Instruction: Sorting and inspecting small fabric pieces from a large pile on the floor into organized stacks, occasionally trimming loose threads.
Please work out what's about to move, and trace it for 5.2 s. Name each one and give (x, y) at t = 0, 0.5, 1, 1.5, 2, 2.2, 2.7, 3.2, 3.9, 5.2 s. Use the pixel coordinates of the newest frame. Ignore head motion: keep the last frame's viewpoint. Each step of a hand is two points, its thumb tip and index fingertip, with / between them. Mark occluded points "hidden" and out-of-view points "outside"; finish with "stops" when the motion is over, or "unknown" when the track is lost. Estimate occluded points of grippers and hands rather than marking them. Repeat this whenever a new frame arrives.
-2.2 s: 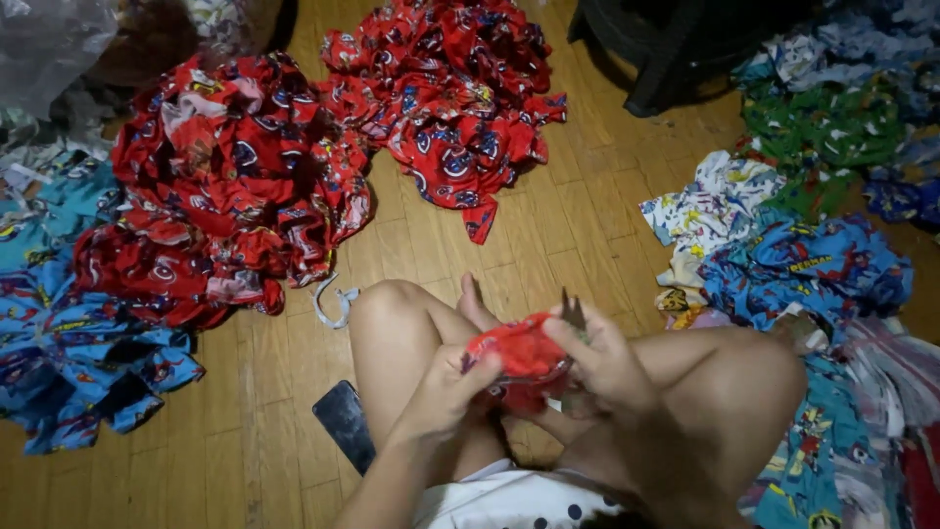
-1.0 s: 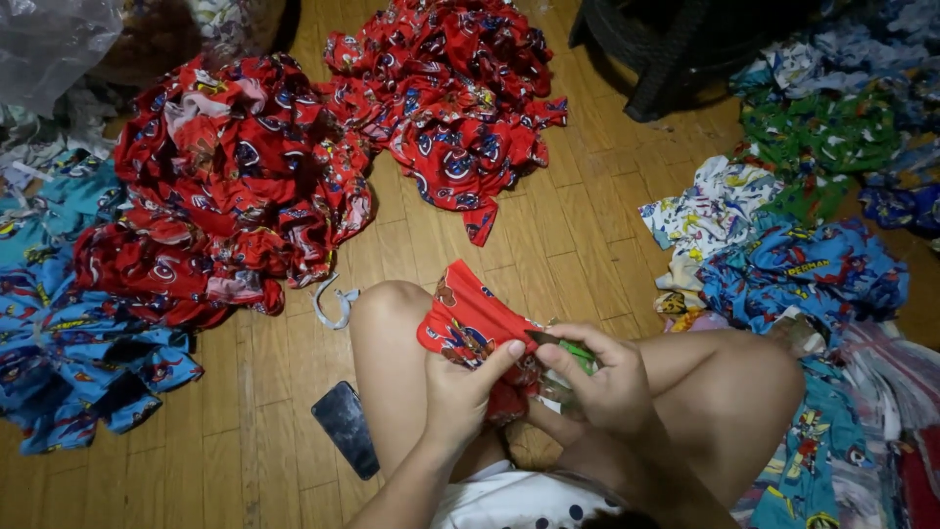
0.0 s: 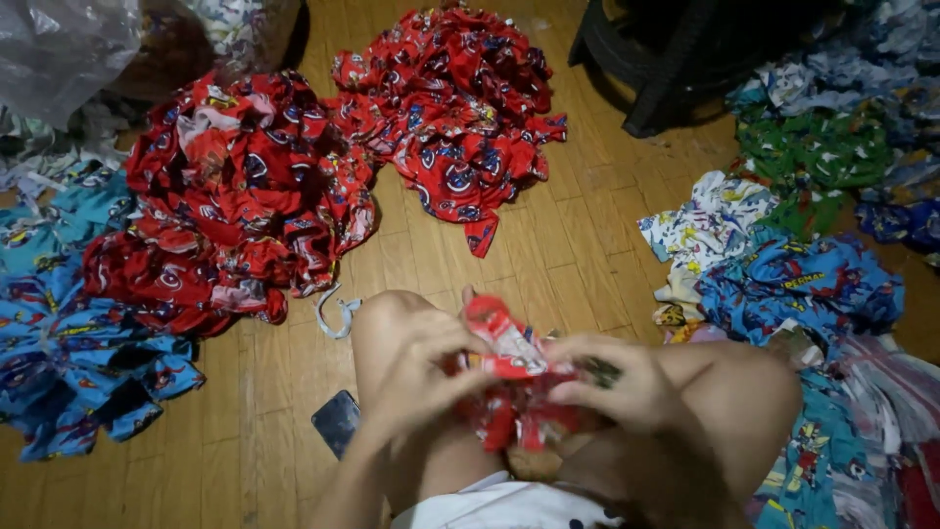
green-handled thread snips: (593, 370) (585, 359) (583, 314) (564, 343) (564, 348) (576, 345) (626, 231) (510, 397) (513, 369) (491, 372)
small red cartoon-print T-shirt: (513, 375) (510, 359) (493, 347) (485, 334) (478, 327) (477, 327) (460, 359) (415, 357) (414, 361) (403, 355)
left hand: (498, 379)/(492, 360) (499, 339)/(513, 323) (512, 337)/(502, 286) (512, 345)/(506, 323) (515, 351)/(519, 343) (508, 349)/(513, 341) (390, 336)/(375, 333) (383, 418)/(380, 402) (328, 385)/(322, 376) (426, 365)/(437, 382)
right hand: (558, 407)/(550, 355) (552, 369)/(546, 354) (563, 332)/(572, 293) (536, 365)/(547, 326) (541, 366)/(548, 336) (561, 352)/(564, 325) (585, 233)/(595, 244) (482, 422)/(488, 386) (493, 381)/(488, 371) (456, 391)/(457, 373)

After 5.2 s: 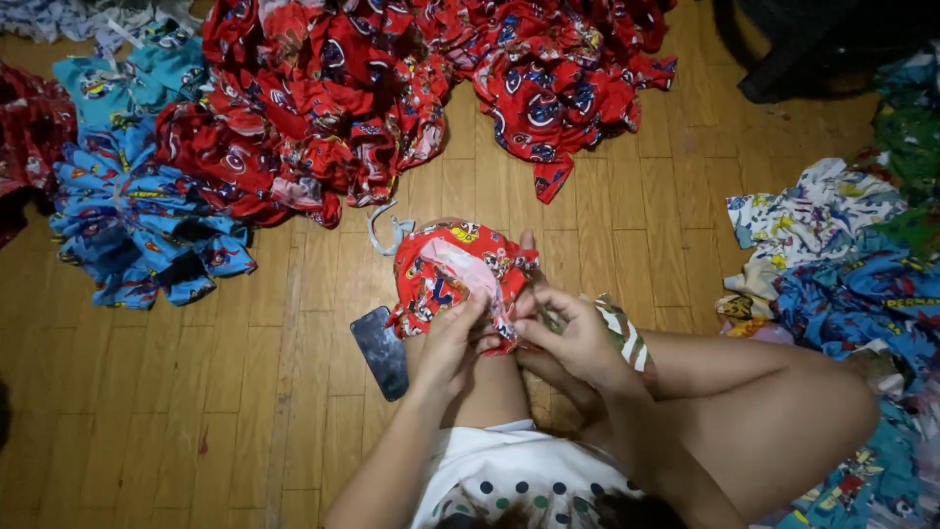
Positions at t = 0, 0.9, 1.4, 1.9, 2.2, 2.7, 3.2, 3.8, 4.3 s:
green-handled thread snips: (549, 317) (534, 313) (545, 296) (773, 267) (914, 249) outside (751, 263) (732, 216) (762, 199)
small red cartoon-print T-shirt: (461, 279) (461, 281) (460, 279) (716, 264) (674, 205) (738, 153) (632, 245) (634, 263) (629, 252)
red superhero-print garment: (558, 110) (558, 110) (558, 110) (558, 110) (558, 110) (558, 110) (558, 110) (569, 104) (570, 37)
left hand: (482, 295)/(489, 314) (483, 296)/(485, 321) (481, 301)/(483, 327) (449, 107)/(449, 98) (548, 137)/(539, 134) (628, 96)/(627, 87) (590, 212)/(588, 201) (634, 140)/(632, 126) outside
right hand: (509, 328)/(513, 310) (507, 320)/(515, 297) (517, 304)/(530, 283) outside (877, 253)/(867, 246) outside/(905, 196) (733, 267)/(737, 261) (723, 216)/(728, 205) (757, 198)/(757, 192)

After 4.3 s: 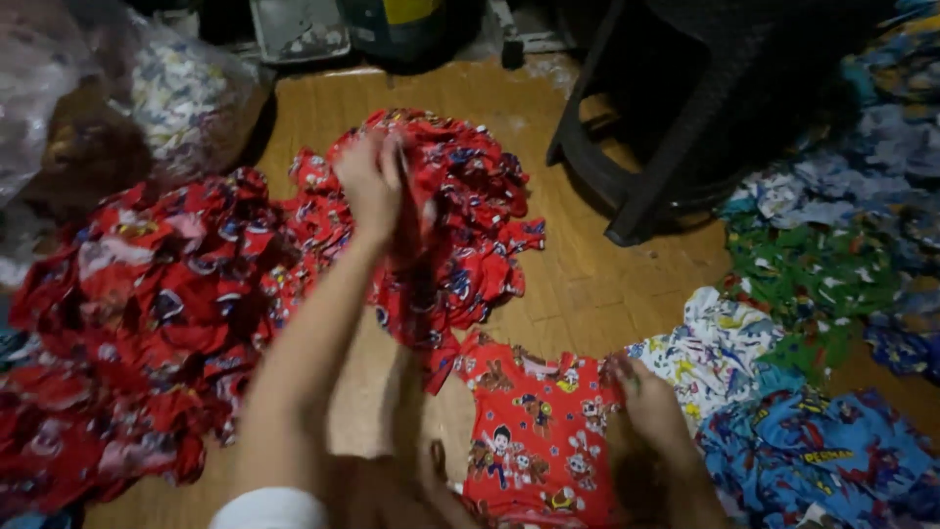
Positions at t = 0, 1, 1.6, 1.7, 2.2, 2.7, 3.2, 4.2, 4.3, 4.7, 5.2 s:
green-handled thread snips: (626, 369) (618, 384) (614, 378) (609, 376) (604, 383) hidden hidden (628, 368) (631, 365) (651, 376) (509, 481)
small red cartoon-print shorts: hidden hidden hidden hidden hidden hidden hidden (496, 190) (511, 151) (305, 424) outside
red superhero-print garment: (414, 242) (428, 282) (428, 282) (428, 282) (428, 282) (428, 282) (404, 244) (393, 312) stops
left hand: (395, 151)/(393, 148) (349, 455)/(338, 441) (300, 362)/(297, 350) (294, 367)/(294, 359) (325, 341)/(306, 324) (504, 226)/(502, 175) (384, 202)/(378, 177) (499, 129)/(490, 144) (489, 114)/(496, 88) (202, 520)/(203, 443) outside
right hand: (619, 372)/(621, 359) (606, 383)/(611, 370) (601, 379)/(608, 369) (595, 377)/(604, 367) (597, 387)/(600, 377) (614, 392)/(610, 369) (637, 402)/(620, 364) (617, 369)/(616, 351) (621, 370)/(626, 351) (638, 376)/(642, 362) (489, 478)/(483, 480)

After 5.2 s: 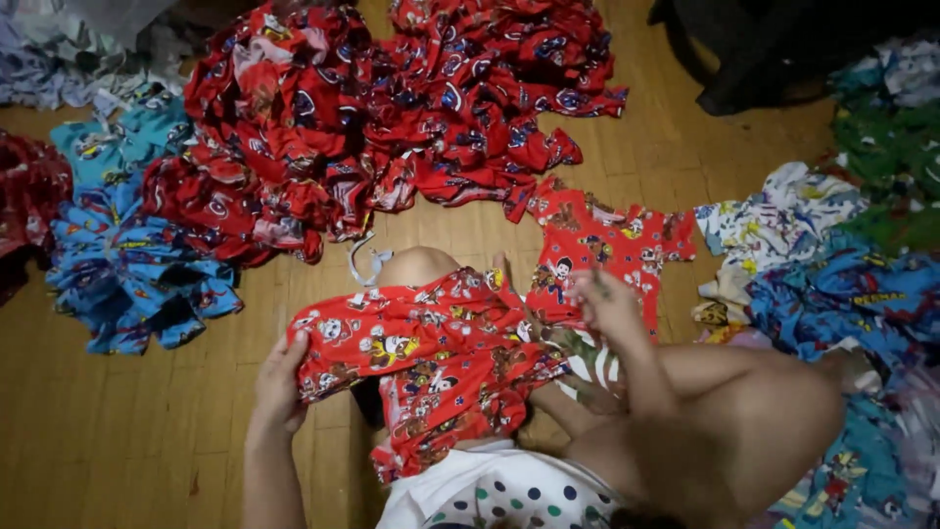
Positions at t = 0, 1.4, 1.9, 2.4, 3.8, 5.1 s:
green-handled thread snips: (598, 282) (536, 325) (530, 321) (551, 319) (624, 321) (574, 308)
small red cartoon-print shorts: (404, 331) (429, 317) (426, 311) (432, 310) (418, 300) (486, 291)
left hand: (303, 336)/(309, 326) (494, 312)/(469, 267) (486, 306)/(457, 261) (503, 325)/(487, 290) (520, 277)/(517, 277) (493, 249)/(512, 257)
right hand: (581, 278)/(573, 280) (507, 332)/(516, 308) (506, 328)/(514, 305) (526, 314)/(530, 304) (611, 317)/(611, 303) (544, 314)/(561, 283)

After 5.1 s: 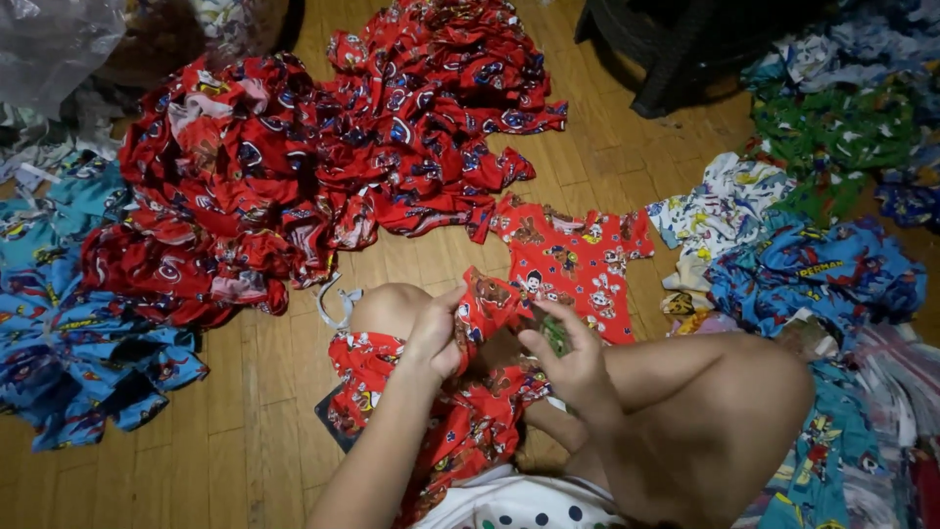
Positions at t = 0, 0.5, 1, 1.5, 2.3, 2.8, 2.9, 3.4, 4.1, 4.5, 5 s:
green-handled thread snips: (549, 329) (612, 327) (550, 322) (568, 345) (655, 285) (712, 247) (724, 239) (771, 296) (764, 232) (667, 323) (539, 443)
small red cartoon-print shorts: (463, 323) (425, 379) (427, 378) (493, 393) (569, 201) (577, 245) (590, 237) (604, 349) (590, 250) (591, 307) (452, 317)
left hand: (463, 282)/(483, 287) (341, 330)/(345, 317) (346, 334)/(349, 326) (495, 443)/(488, 427) (387, 282)/(418, 230) (509, 289)/(489, 267) (564, 314)/(531, 293) (541, 428)/(510, 358) (546, 244)/(556, 228) (542, 219)/(552, 195) (321, 358)/(318, 338)
right hand: (522, 339)/(533, 307) (591, 334)/(598, 308) (505, 328)/(503, 311) (554, 419)/(494, 348) (797, 205)/(758, 180) (764, 251)/(714, 189) (672, 310)/(631, 212) (710, 318)/(715, 327) (715, 253)/(699, 238) (731, 224)/(728, 200) (485, 453)/(485, 431)

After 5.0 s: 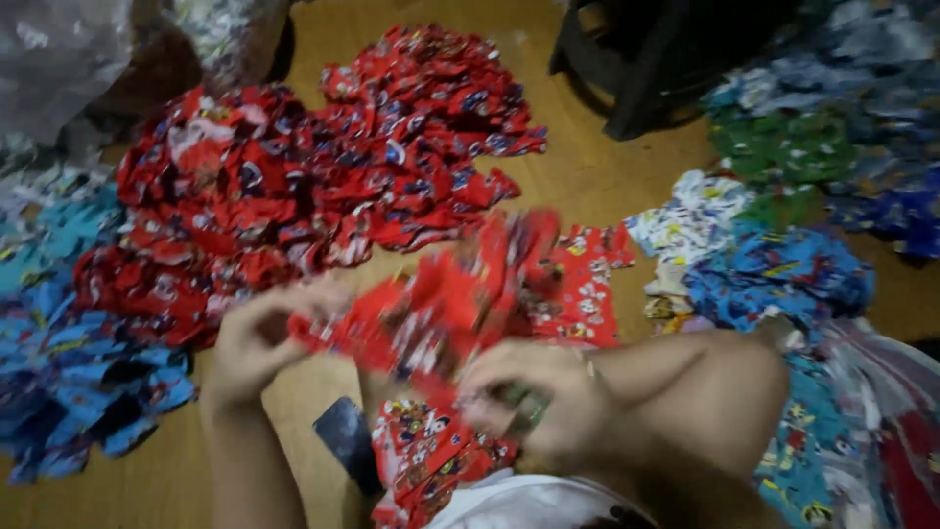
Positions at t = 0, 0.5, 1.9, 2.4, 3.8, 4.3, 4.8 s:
green-handled thread snips: (524, 403) (498, 394) hidden (635, 283) hidden hidden hidden
small red cartoon-print T-shirt: (582, 287) (582, 287) (582, 287) (561, 233) (231, 438) (229, 478) (229, 478)
small red cartoon-print shorts: (441, 309) (408, 377) (552, 292) (560, 256) (219, 449) hidden hidden
left hand: (318, 348)/(315, 329) (366, 345)/(359, 317) (497, 300)/(491, 303) (498, 240)/(499, 244) (184, 502)/(116, 517) unknown
right hand: (476, 417)/(475, 394) (466, 417)/(465, 389) (597, 320)/(607, 320) (625, 248)/(635, 263) (257, 364)/(263, 341) (367, 230)/(366, 227) (411, 176)/(409, 168)

